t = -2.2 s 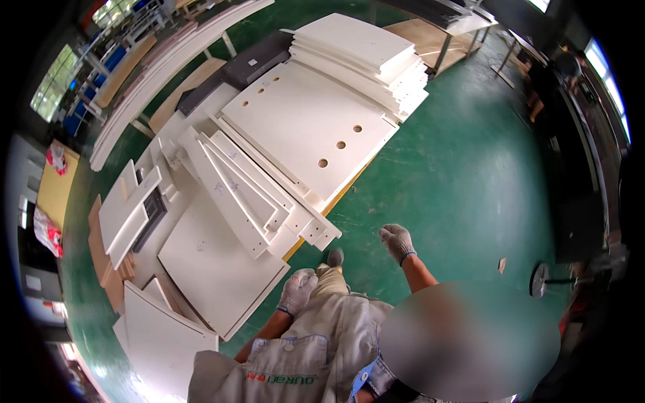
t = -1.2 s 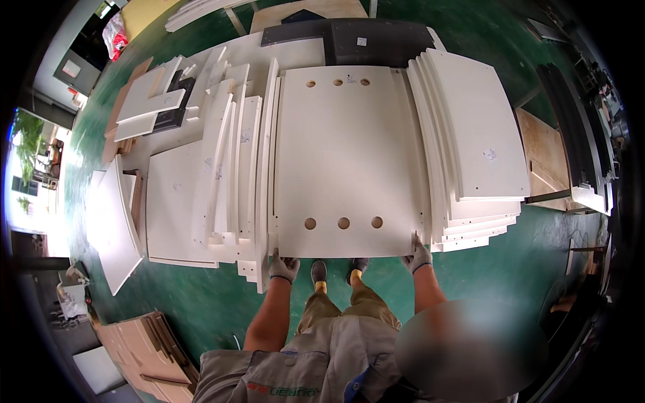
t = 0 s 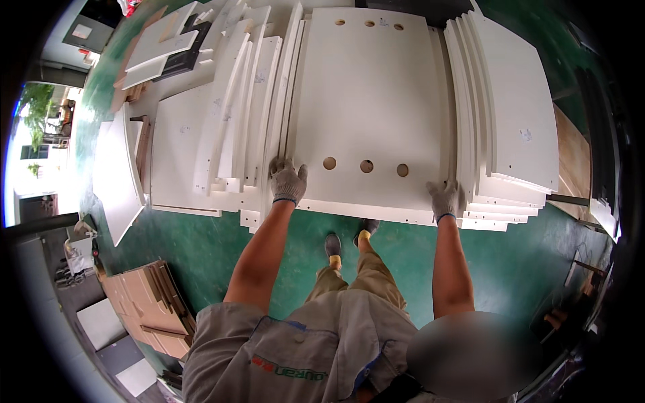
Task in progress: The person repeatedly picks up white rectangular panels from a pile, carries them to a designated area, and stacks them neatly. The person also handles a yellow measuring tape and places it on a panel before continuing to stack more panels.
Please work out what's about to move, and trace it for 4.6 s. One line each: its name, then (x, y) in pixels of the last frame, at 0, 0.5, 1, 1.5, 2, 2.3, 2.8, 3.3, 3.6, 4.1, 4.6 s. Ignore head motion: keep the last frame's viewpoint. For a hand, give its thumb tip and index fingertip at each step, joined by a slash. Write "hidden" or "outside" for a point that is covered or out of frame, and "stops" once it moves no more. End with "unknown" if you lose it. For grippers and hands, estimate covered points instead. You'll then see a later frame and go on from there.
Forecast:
white panel with six round holes: (368, 96) (372, 98) (371, 171) (365, 102) stops
large white grooved panel: hidden hidden hidden (361, 228) (365, 216) (368, 253) (329, 269) (230, 229) (204, 216) (153, 177) (164, 163)
left hand: (302, 167)/(287, 158) (306, 174)/(288, 165) (321, 283)/(290, 246) (310, 251)/(284, 234) (295, 285)/(285, 285) (290, 312)/(295, 317) (257, 343)/(265, 348) (193, 320)/(206, 324) (183, 309)/(193, 313) (122, 253)/(128, 254) (122, 237)/(127, 235)
right hand: (430, 184)/(447, 179) (433, 189)/(443, 188) (400, 289)/(434, 258) (415, 255)/(440, 248) (426, 285)/(429, 281) (429, 302)/(428, 305) (393, 331)/(394, 337) (257, 268)/(273, 271) (207, 225)/(221, 219) (146, 207)/(155, 195) (165, 188)/(170, 186)

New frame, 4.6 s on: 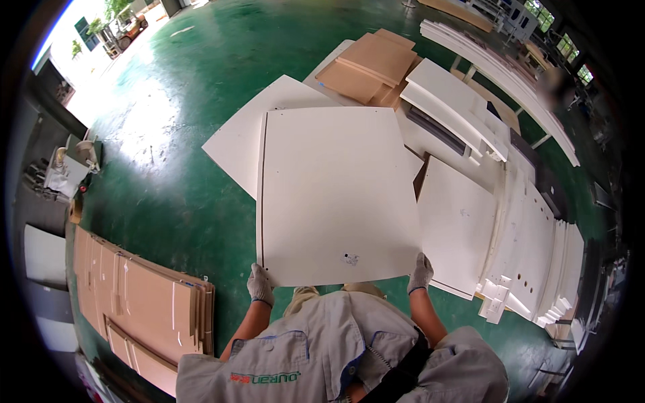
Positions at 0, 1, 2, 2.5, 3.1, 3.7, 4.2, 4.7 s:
large white grooved panel: (338, 196) (329, 184) (361, 148) stops
L-shaped white panel: (448, 106) (448, 106) (442, 118) (366, 168) (466, 210) (467, 207) (476, 211) (471, 213)
square white panel: (453, 91) (453, 91) (453, 91) (453, 91) (453, 91) (462, 109) (465, 149) (353, 198)
left hand: (254, 264)/(265, 265) (264, 243)/(279, 238) (448, 172)/(435, 169) (354, 206)/(355, 209) (432, 200)/(429, 201) (442, 143)/(438, 137) (410, 175)/(411, 175) (321, 257)/(323, 251)
right hand: (421, 253)/(417, 252) (420, 244)/(418, 246) (462, 198)/(473, 178) (412, 273)/(424, 242) (428, 293)/(445, 284) (431, 282)/(450, 273) (431, 271)/(454, 263) (386, 241)/(387, 239)

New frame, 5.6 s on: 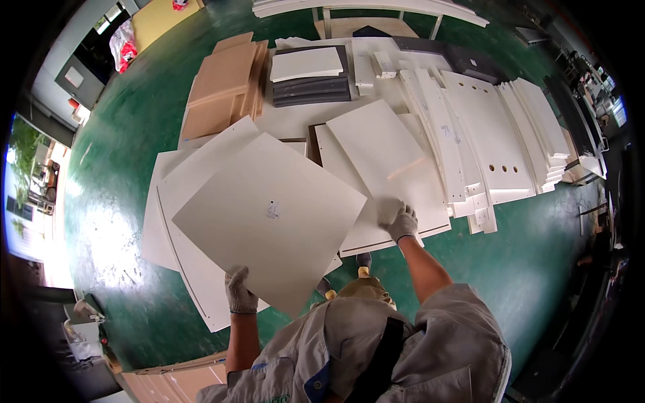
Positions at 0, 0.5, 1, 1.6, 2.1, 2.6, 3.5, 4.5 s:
L-shaped white panel: (375, 146) (393, 128) (367, 125) (194, 209) (182, 220) (189, 207) (229, 172) (237, 172)
square white panel: (270, 217) (334, 190) (354, 183) (381, 172) stops
left hand: (244, 268)/(242, 253) (295, 224)/(296, 220) (339, 184)/(335, 182) (207, 251)/(196, 240) (217, 297)/(189, 291) (237, 286)/(210, 277) (271, 277)/(245, 267) (275, 276)/(247, 267)
right hand: (383, 223)/(405, 199) (420, 197)/(426, 181) (405, 219)/(413, 193) (220, 287)/(223, 250) (236, 248)/(232, 217) (238, 223)/(242, 192) (277, 191)/(275, 171) (348, 66)/(345, 70)

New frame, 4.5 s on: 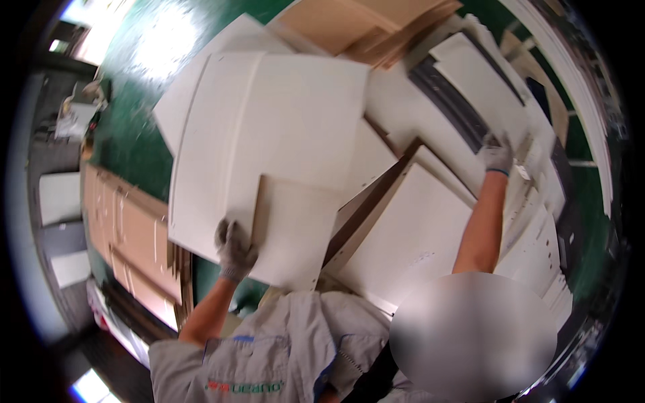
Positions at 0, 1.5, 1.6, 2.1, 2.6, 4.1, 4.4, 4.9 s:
L-shaped white panel: (297, 136) (305, 131) (289, 124) (299, 128) stops
left hand: (252, 247)/(234, 222) (268, 241)/(245, 214) (260, 240)/(237, 217) (318, 253)/(306, 237) (372, 286)/(386, 262) (364, 280)/(380, 256) (360, 273)/(370, 245) (373, 314)/(369, 299)
right hand: (508, 130)/(502, 129) (297, 246)/(332, 231) (286, 257)/(321, 234) (445, 302)/(470, 302) (458, 317)/(478, 317) (420, 326)/(434, 323) (423, 322)/(440, 320) (419, 340)/(436, 325)

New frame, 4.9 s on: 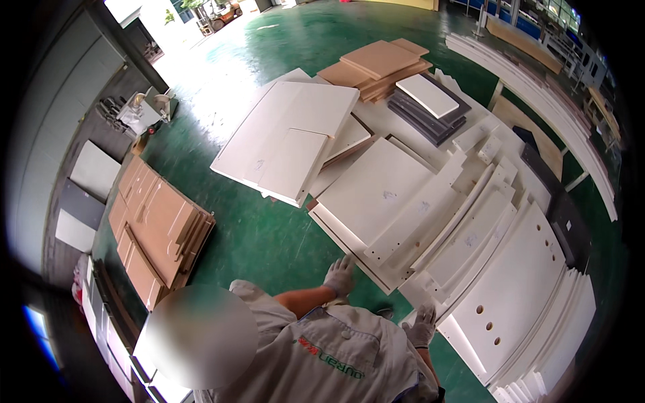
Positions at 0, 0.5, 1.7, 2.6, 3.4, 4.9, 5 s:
long white labelled plank: hidden hidden hidden (495, 300) (263, 115) hidden hidden
left hand: (354, 281)/(352, 262) (312, 287)/(306, 289) (407, 300)/(404, 296) (422, 324)/(411, 326) (257, 139)/(247, 147) (405, 295)/(405, 294) (410, 302)/(412, 301)
right hand: (404, 325)/(424, 306) (406, 321)/(427, 309) (439, 306)/(448, 312) (465, 341)/(465, 338) (388, 268)/(395, 267) (418, 303)/(415, 305) (424, 312)/(423, 315)

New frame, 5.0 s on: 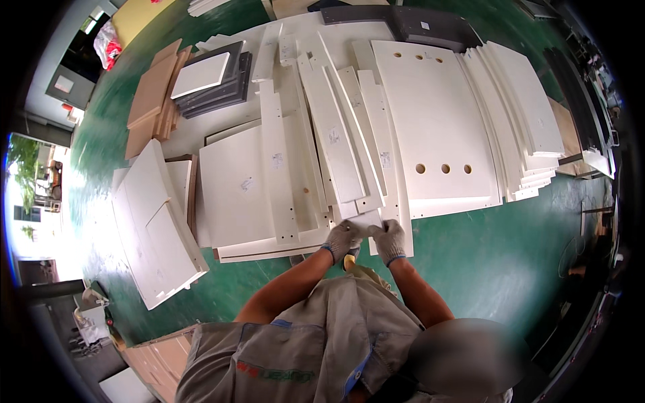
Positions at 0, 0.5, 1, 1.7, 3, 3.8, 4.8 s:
short white plank: (334, 134) (274, 146) stops
narrow white drilled strip: (358, 141) (319, 147) (318, 145) (295, 137) stops
long white drilled strip: hidden (350, 129) (348, 130) (394, 137) (356, 140) stops
plain white plank: (365, 217) (384, 162) (377, 157) (377, 157) hidden hidden hidden
wide white drilled plank: hidden hidden hidden (325, 126) (128, 249) (135, 253) (134, 245)
left hand: (357, 232)/(359, 229) (379, 226)/(381, 224) (336, 219)/(338, 195) (364, 191)/(329, 158) (134, 267)/(138, 276) (147, 274)/(140, 274) (138, 249)/(127, 251)
right hand: (375, 226)/(379, 228) (432, 221)/(428, 226) (351, 212)/(376, 175) (395, 218)/(417, 197) (198, 234)/(211, 207) (178, 228)/(185, 204) (205, 192)/(214, 179)

